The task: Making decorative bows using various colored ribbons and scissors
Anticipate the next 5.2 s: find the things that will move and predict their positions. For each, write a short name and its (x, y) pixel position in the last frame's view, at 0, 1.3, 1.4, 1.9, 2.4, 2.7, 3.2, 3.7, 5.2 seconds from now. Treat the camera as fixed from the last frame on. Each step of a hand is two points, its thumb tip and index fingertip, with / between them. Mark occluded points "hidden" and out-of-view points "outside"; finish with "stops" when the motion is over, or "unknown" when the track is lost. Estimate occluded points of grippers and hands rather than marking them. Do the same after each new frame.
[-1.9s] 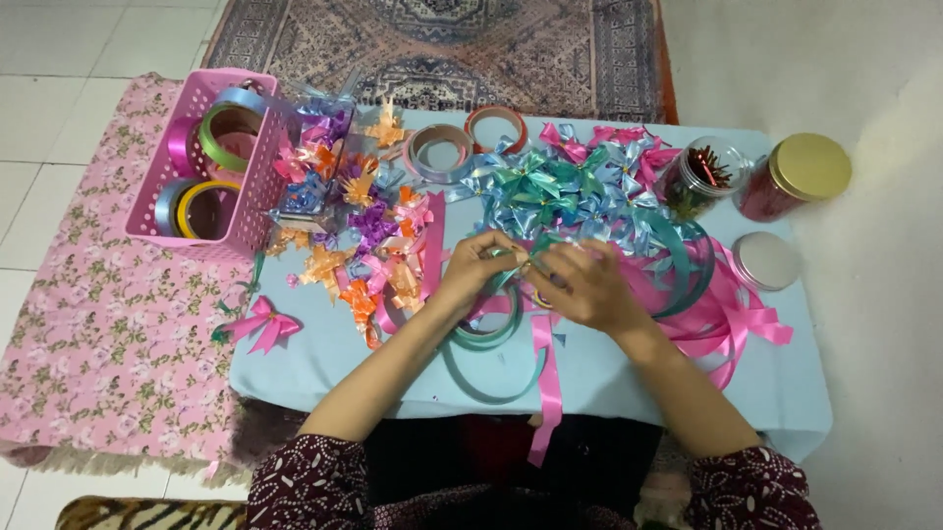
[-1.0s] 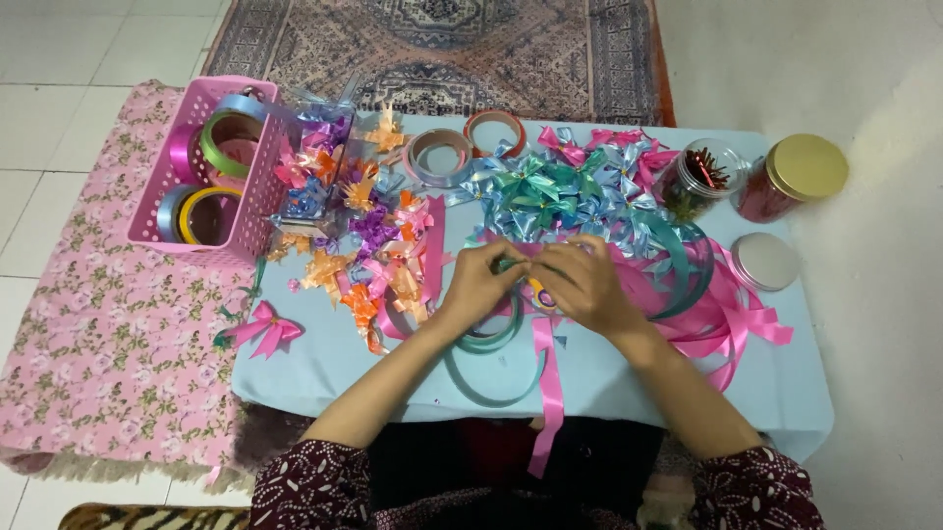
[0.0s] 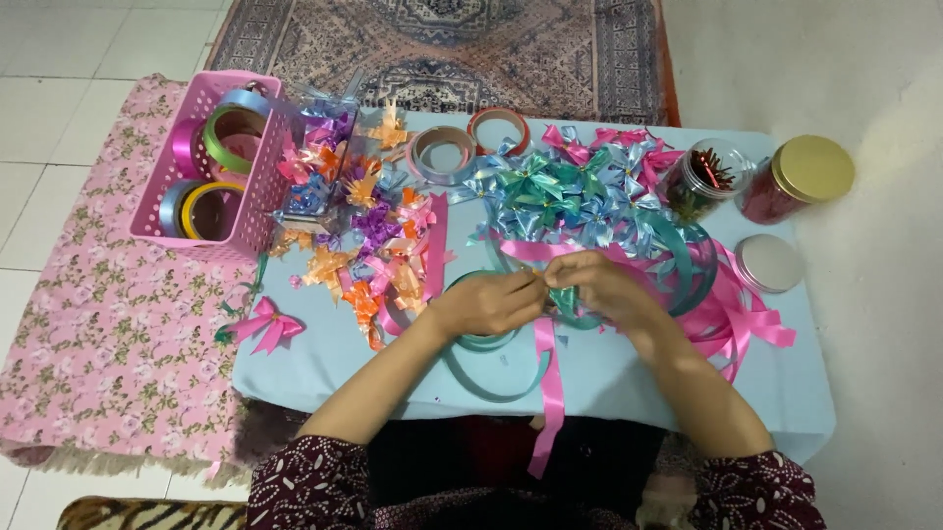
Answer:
teal ribbon bow: (557, 291) (550, 275) (542, 263) (539, 264) (522, 261) (525, 257) (540, 250) (559, 300) (531, 267)
left hand: (545, 295)/(538, 295) (537, 274)/(542, 266) (532, 261)/(539, 248) (531, 260)/(536, 260) (523, 258)/(526, 254) (522, 248)/(525, 247) (529, 251)/(528, 247) (549, 297)/(554, 294) (526, 265)/(530, 258)
right hand: (542, 279)/(539, 282) (551, 264)/(545, 273) (549, 255)/(547, 242) (540, 257)/(541, 256) (536, 260)/(534, 269) (531, 260)/(536, 264) (529, 264)/(538, 255) (543, 272)/(548, 262) (544, 261)/(547, 260)

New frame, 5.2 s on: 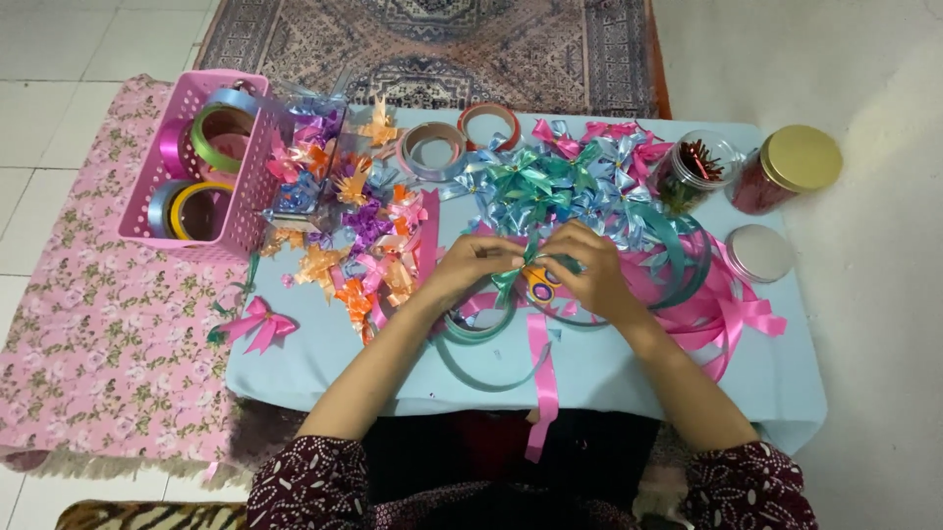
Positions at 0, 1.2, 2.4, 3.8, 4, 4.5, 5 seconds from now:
right hand: (537, 258)/(541, 256) (540, 254)/(542, 261) (529, 266)/(529, 257) (525, 257)/(524, 257) (524, 259)/(525, 255) (526, 258)/(536, 223) (530, 260)/(535, 235)

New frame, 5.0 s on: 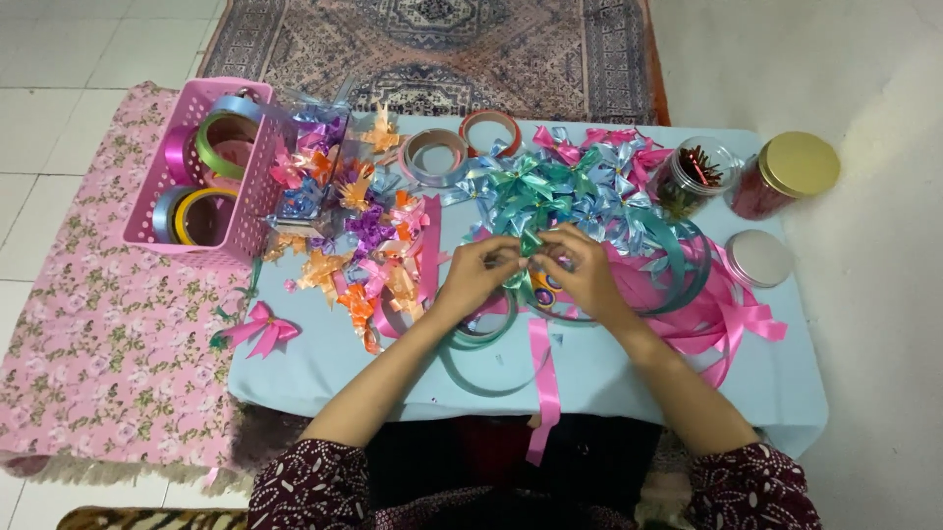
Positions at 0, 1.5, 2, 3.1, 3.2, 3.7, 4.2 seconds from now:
teal ribbon bow: (526, 256) (516, 255) (517, 254) (529, 273) (529, 278) (507, 257) (509, 254)
left hand: (525, 265)/(523, 245) (506, 247)/(494, 250) (505, 249)/(494, 251) (527, 273)/(518, 276) (524, 279)/(517, 281) (508, 244)/(495, 249) (512, 248)/(498, 256)
right hand: (530, 261)/(535, 236) (534, 264)/(536, 267) (542, 240)/(550, 232) (525, 263)/(539, 275) (525, 268)/(539, 277) (512, 270)/(517, 263) (510, 280)/(512, 274)

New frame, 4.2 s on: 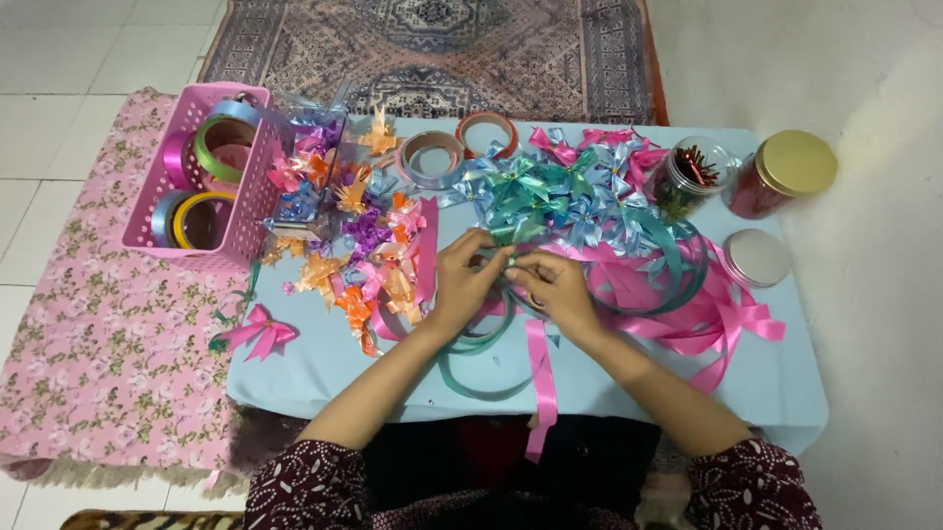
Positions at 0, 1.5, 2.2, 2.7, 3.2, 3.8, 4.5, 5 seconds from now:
teal ribbon bow: (508, 253) (517, 259) (515, 256) (507, 254) (511, 255) (496, 240) (486, 234) (495, 216)
long teal ribbon strip: (672, 262) (672, 262) (672, 262) (672, 262) (672, 262) (672, 262) (662, 244) (629, 244)
left hand: (512, 247)/(498, 256) (511, 249)/(506, 251) (508, 242)/(502, 253) (503, 236)/(492, 248) (502, 238)/(493, 249) (486, 228)/(477, 218) (471, 220)/(468, 201) (483, 226)/(483, 210)
right hand: (509, 280)/(512, 274) (522, 259)/(533, 266) (538, 248)/(546, 258) (520, 270)/(522, 271) (528, 261)/(537, 271) (610, 206)/(613, 196) (659, 211)/(663, 205) (643, 200)/(650, 204)

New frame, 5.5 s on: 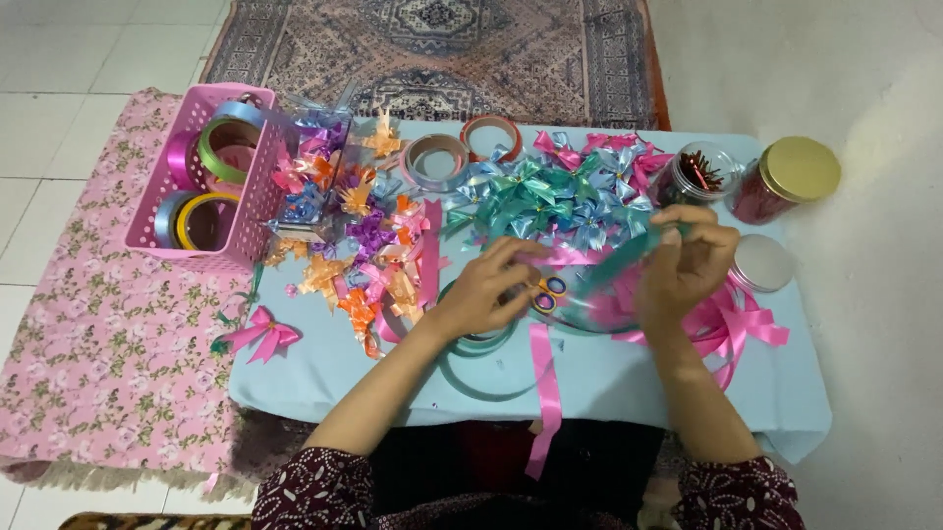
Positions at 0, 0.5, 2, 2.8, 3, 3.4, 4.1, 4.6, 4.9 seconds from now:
long teal ribbon strip: (619, 261) (590, 261) (525, 260) (458, 271) (499, 259) (515, 300) (497, 308) stops
left hand: (542, 290)/(535, 284) (549, 326)/(567, 267) (512, 256)/(525, 232) (431, 209)/(422, 169) (498, 248)/(508, 216) (511, 284)/(536, 248) (521, 271)/(521, 270) stops
right hand: (674, 219)/(687, 241) (643, 217)/(661, 226) (546, 262)/(549, 250) (527, 307)/(519, 301) (531, 276)/(533, 268) (542, 261)/(550, 249) (534, 266)/(529, 250) stops

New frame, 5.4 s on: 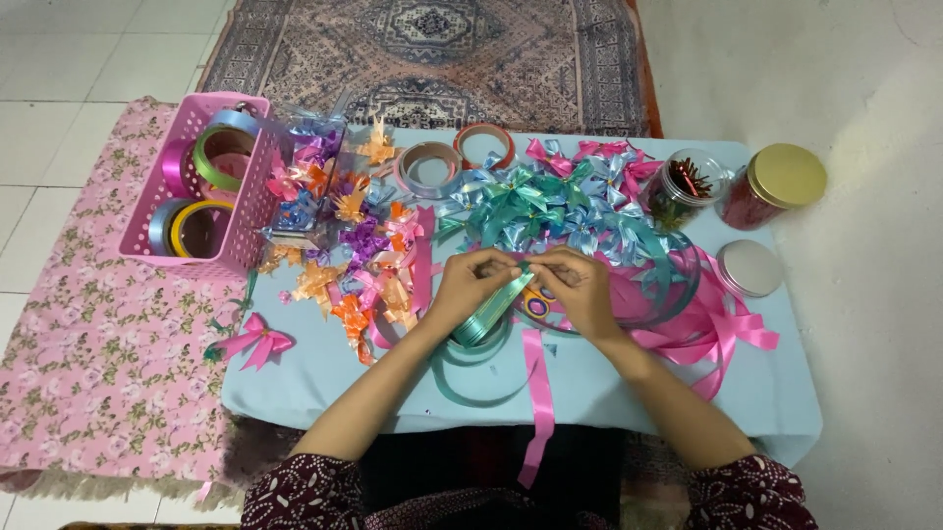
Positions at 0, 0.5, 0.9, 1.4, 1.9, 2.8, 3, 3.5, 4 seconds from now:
right hand: (531, 269)/(527, 261) (536, 274)/(533, 263) (535, 284)/(533, 280) (529, 284)/(529, 280) (529, 280)/(530, 273) (527, 270)/(524, 261) stops

